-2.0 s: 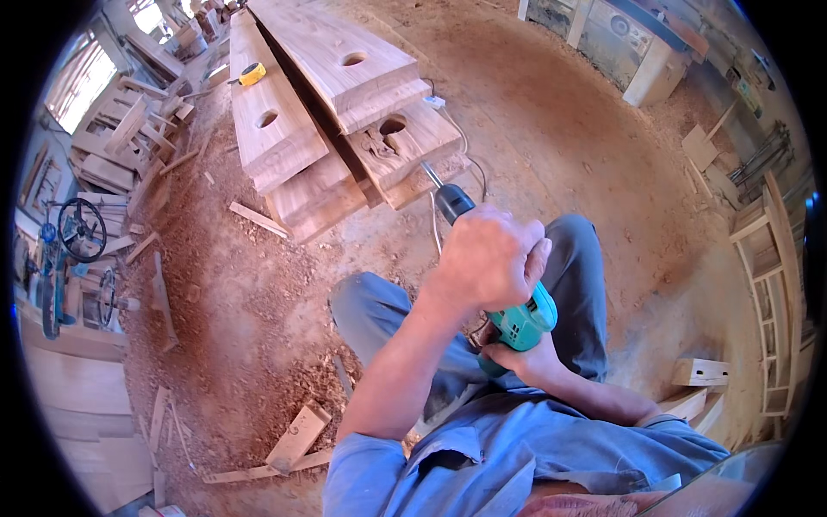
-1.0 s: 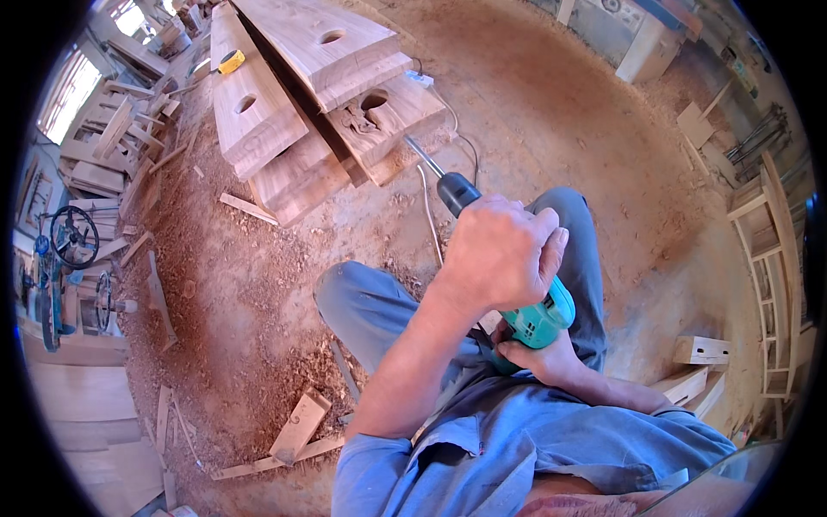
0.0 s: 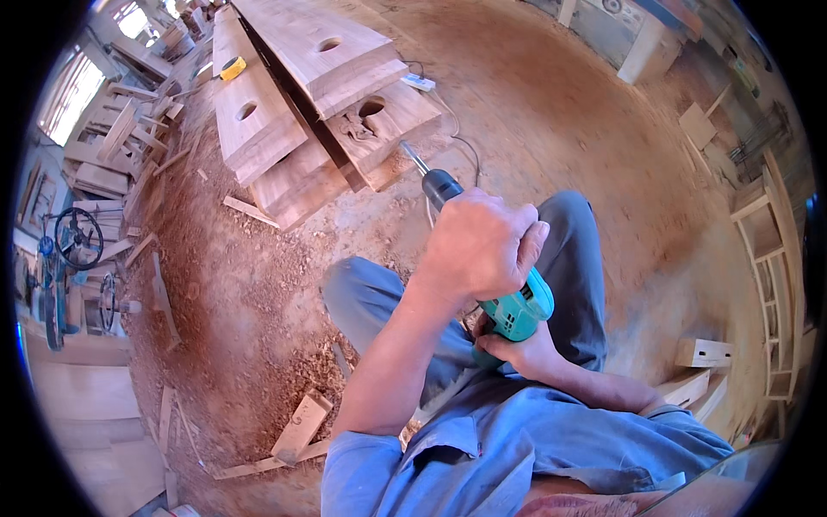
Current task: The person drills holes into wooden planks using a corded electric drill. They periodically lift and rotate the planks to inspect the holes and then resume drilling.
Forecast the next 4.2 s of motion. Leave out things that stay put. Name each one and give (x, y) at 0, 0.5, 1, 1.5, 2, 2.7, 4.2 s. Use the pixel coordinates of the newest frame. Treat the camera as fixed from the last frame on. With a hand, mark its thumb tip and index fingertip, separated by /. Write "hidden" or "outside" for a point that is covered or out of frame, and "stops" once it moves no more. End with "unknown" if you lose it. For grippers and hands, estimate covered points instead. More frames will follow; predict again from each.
teal corded electric drill: (500, 275) (486, 256) (500, 274) (496, 270) (483, 259) (485, 265) (481, 255)
left hand: (533, 227)/(512, 230) (518, 206)/(498, 212) (534, 223)/(516, 228) (532, 222)/(512, 227) (516, 200)/(495, 208) (519, 211)/(498, 218) (516, 201)/(500, 207)
right hand: (480, 340)/(483, 318) (468, 325)/(469, 300) (481, 340)/(484, 315) (477, 338)/(479, 310) (467, 324)/(469, 306) (468, 324)/(470, 308) (462, 318)/(465, 298)

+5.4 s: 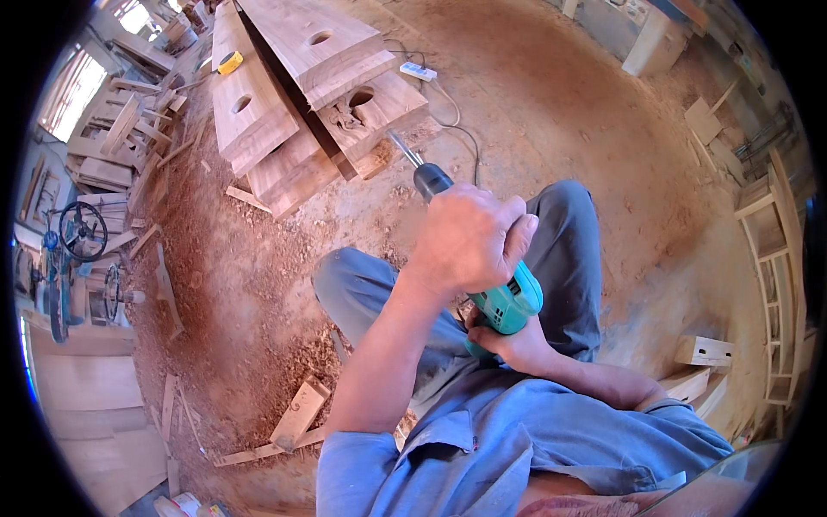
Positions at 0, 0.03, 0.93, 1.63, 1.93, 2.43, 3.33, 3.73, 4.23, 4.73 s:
teal corded electric drill: (491, 269) (488, 267) (482, 263) (536, 278) (574, 233) (544, 248) (519, 269) (491, 258) (490, 268) (470, 246)
left hand: (520, 214)/(499, 221) (521, 216)/(500, 222) (517, 219)/(497, 223) (589, 249)/(581, 242) (485, 169)/(488, 137) (455, 263)/(437, 233) (560, 254)/(548, 224) (530, 227)/(515, 207) (529, 236)/(508, 231) (509, 202)/(489, 200)
right hand: (464, 326)/(468, 305) (464, 326)/(468, 305) (460, 319)/(463, 303) (512, 331)/(516, 306) (549, 300)/(553, 264) (538, 323)/(537, 285) (509, 333)/(510, 302) (482, 327)/(482, 307) (470, 330)/(471, 320) (451, 314)/(454, 296)

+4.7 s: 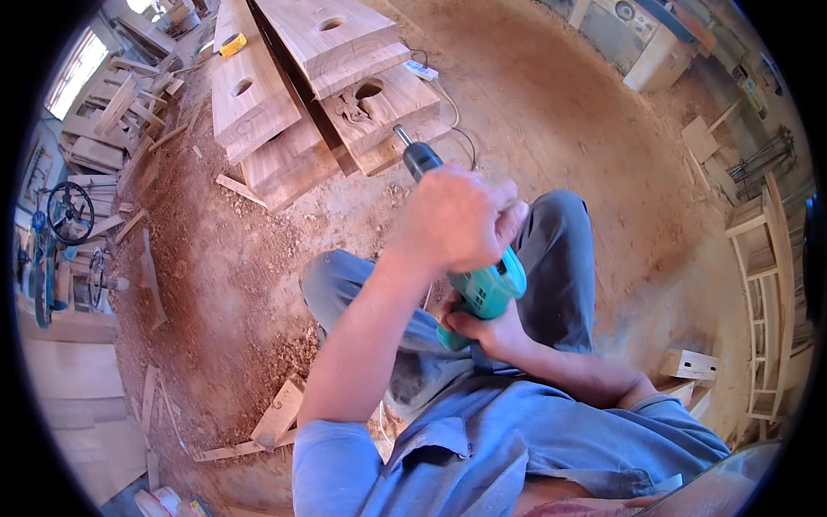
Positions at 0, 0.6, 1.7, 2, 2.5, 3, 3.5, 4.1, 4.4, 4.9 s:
teal corded electric drill: (473, 253) (490, 262) (478, 254) (483, 253) (479, 262) (475, 250) (475, 256) (476, 257) (477, 250) (544, 295)
left hand: (517, 211)/(497, 208) (537, 218)/(510, 217) (519, 197)/(496, 203) (529, 198)/(498, 205) (523, 212)/(502, 212) (516, 195)/(495, 197) (521, 210)/(500, 208) (519, 221)/(492, 216) (522, 198)/(493, 198) (610, 293)/(579, 280)
right hand: (449, 321)/(452, 303) (466, 330)/(469, 314) (460, 318)/(466, 301) (461, 318)/(465, 299) (457, 319)/(458, 304) (451, 312)/(452, 295) (454, 313)/(452, 302) (453, 313)/(454, 301) (460, 308)/(460, 294) (514, 352)/(515, 335)

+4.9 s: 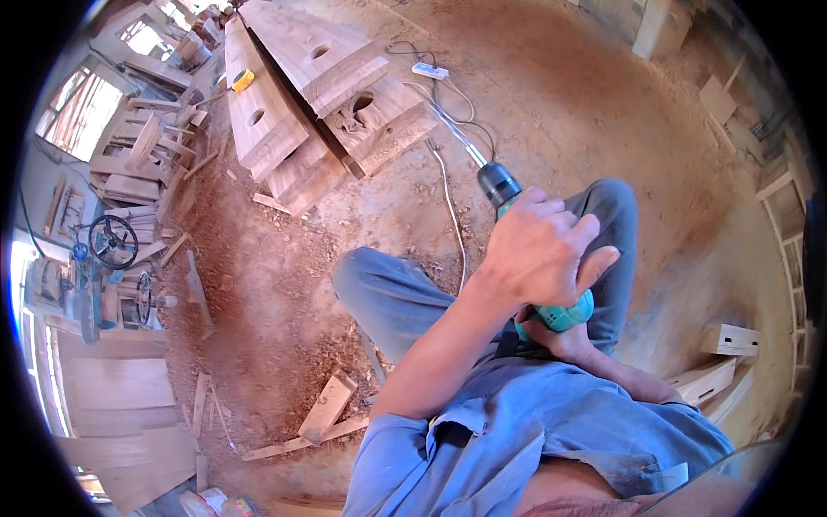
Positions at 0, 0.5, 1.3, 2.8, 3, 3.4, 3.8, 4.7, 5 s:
teal corded electric drill: (543, 266) (571, 183) (531, 165) (528, 173) stops
left hand: (604, 257)/(571, 247) (349, 117)/(356, 109) (303, 71)/(296, 65) (292, 49)/(291, 45) (286, 55)/(284, 52) unknown
right hand: (526, 327)/(526, 310) (570, 238)/(550, 213) (530, 188)/(518, 181) (446, 105)/(430, 112) (418, 100)/(400, 97) (421, 129)/(409, 92) (421, 118)/(419, 109) (415, 101)/(427, 115) (412, 101)/(425, 116)

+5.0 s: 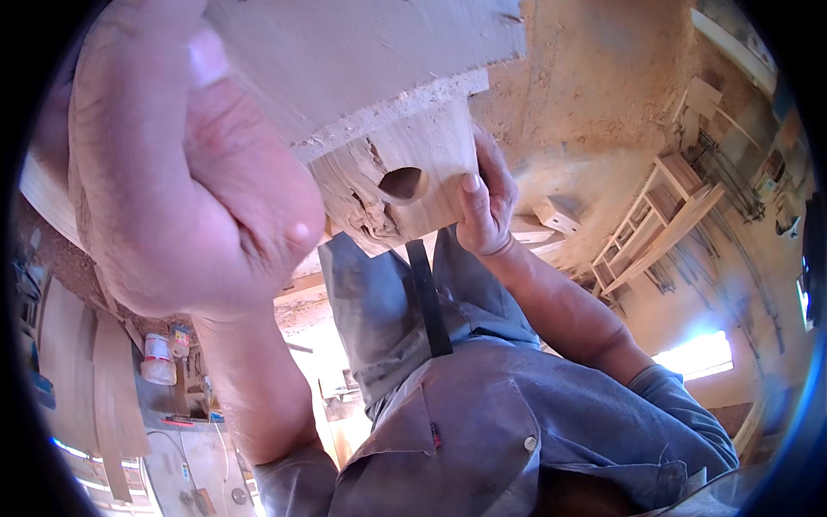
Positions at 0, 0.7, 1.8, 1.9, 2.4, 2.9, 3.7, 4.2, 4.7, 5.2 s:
teal corded electric drill: (486, 25) (486, 25) (486, 25) (486, 25) (486, 25) (486, 25) (495, 25) (560, 144) (479, 295) (469, 283)
right hand: (470, 179)/(458, 123) (466, 180)/(457, 122) (457, 212)/(462, 140) (439, 213)/(461, 158) (418, 121)/(413, 101) (410, 76)/(406, 74) (479, 26)/(477, 29) (531, 145)/(526, 134) (446, 268)/(453, 245) (438, 259)/(446, 241)

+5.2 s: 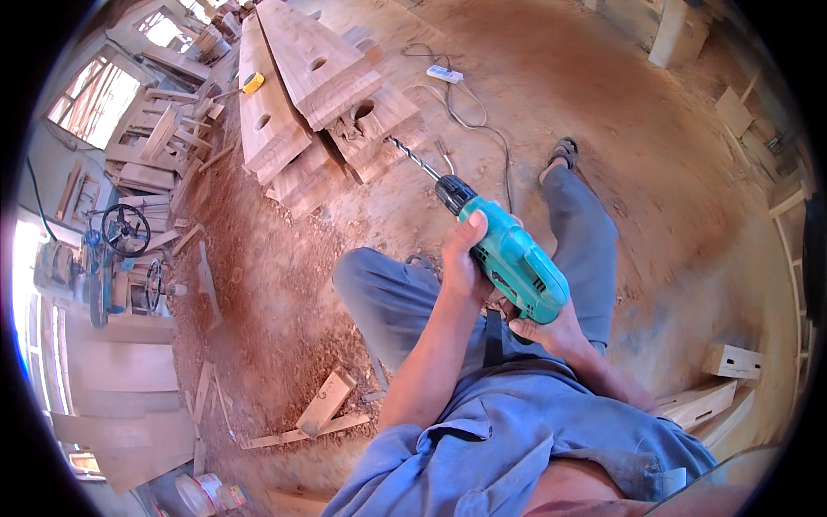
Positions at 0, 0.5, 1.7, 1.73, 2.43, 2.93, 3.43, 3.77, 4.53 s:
teal corded electric drill: (509, 258) (493, 256) (471, 241) (470, 239) (435, 233) (424, 227) (428, 240) (433, 243) (429, 232)
left hand: (473, 215)/(497, 204) (458, 233)/(495, 214) (545, 269)/(517, 248) (542, 267)/(515, 247) (500, 229)/(483, 223) (494, 212)/(479, 207) (503, 221)/(486, 219) (501, 220)/(483, 220) (491, 211)/(476, 213)
right hand: (510, 327)/(511, 294) (505, 331)/(509, 305) (503, 332)/(503, 304) (501, 330)/(501, 302) (467, 307)/(471, 279) (463, 300)/(465, 280) (472, 311)/(474, 294) (470, 309)/(471, 291) (458, 304)/(460, 281)

